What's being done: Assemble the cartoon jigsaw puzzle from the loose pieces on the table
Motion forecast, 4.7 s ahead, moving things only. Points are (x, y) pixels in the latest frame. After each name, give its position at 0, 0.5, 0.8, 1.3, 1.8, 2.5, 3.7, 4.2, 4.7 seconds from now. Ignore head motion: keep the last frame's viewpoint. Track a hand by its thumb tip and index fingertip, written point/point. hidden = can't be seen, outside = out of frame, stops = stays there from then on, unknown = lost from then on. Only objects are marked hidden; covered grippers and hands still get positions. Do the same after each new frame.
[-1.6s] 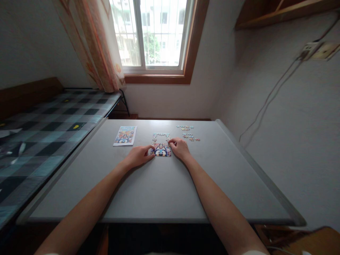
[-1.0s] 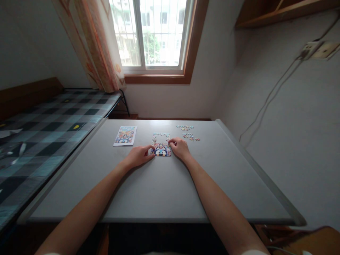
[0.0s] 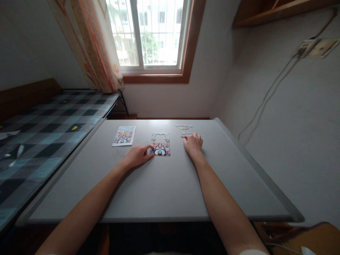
small dark jigsaw piece: (185, 139) (182, 139) (181, 139) (181, 139) (178, 139) (165, 141) stops
right hand: (186, 139)/(185, 137) (185, 139)/(184, 139) (184, 139)/(184, 138) (182, 138)/(183, 139) (182, 139)/(181, 139) (167, 143)/(166, 142) (168, 142)/(166, 141) (168, 141)/(167, 140) (166, 141)/(163, 142)

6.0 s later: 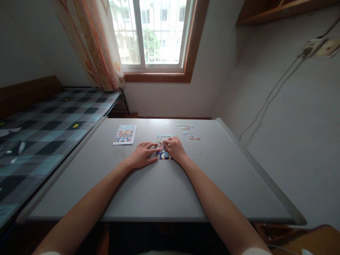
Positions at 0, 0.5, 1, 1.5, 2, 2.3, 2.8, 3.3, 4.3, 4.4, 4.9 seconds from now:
right hand: (164, 143)/(162, 144) (167, 143)/(163, 143) (166, 144)/(162, 145) (165, 146)/(160, 146) (166, 145)/(160, 144) (171, 143)/(165, 134) (167, 146)/(160, 141) (166, 146)/(160, 142) stops

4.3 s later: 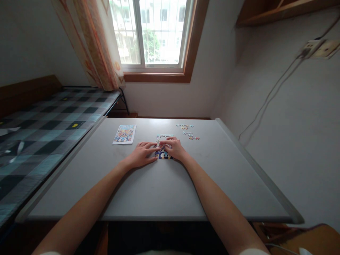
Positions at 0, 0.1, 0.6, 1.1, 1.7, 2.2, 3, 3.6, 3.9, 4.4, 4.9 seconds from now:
right hand: (165, 145)/(160, 143) (164, 145)/(160, 143) (164, 145)/(160, 143) (172, 140)/(167, 138) (174, 140)/(170, 139) stops

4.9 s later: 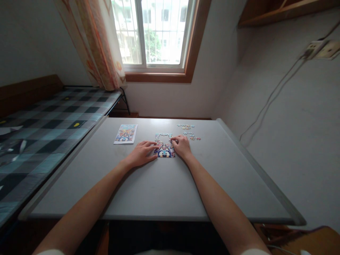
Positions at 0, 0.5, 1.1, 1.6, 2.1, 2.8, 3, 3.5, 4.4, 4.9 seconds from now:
small colourful jigsaw piece: (190, 127) (190, 127) (190, 127) (190, 127) (191, 125) (187, 126) (187, 126) (187, 126) (166, 131) (167, 134)
right hand: (173, 140)/(170, 141) (175, 138)/(172, 137) (190, 127)/(190, 126) (189, 126)/(189, 125) (193, 124)/(191, 124) (188, 126)/(189, 125) (187, 126)/(188, 125) (187, 126)/(188, 125) (168, 132)/(168, 129) (168, 135)/(168, 133)

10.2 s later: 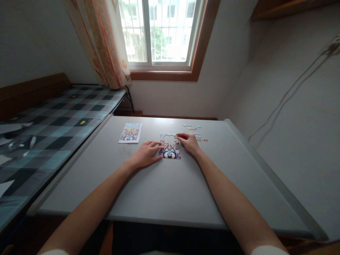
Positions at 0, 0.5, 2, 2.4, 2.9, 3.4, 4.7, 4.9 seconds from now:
right hand: (176, 138)/(176, 136) (177, 138)/(176, 137) (182, 139)/(183, 136) (177, 141)/(175, 139) stops

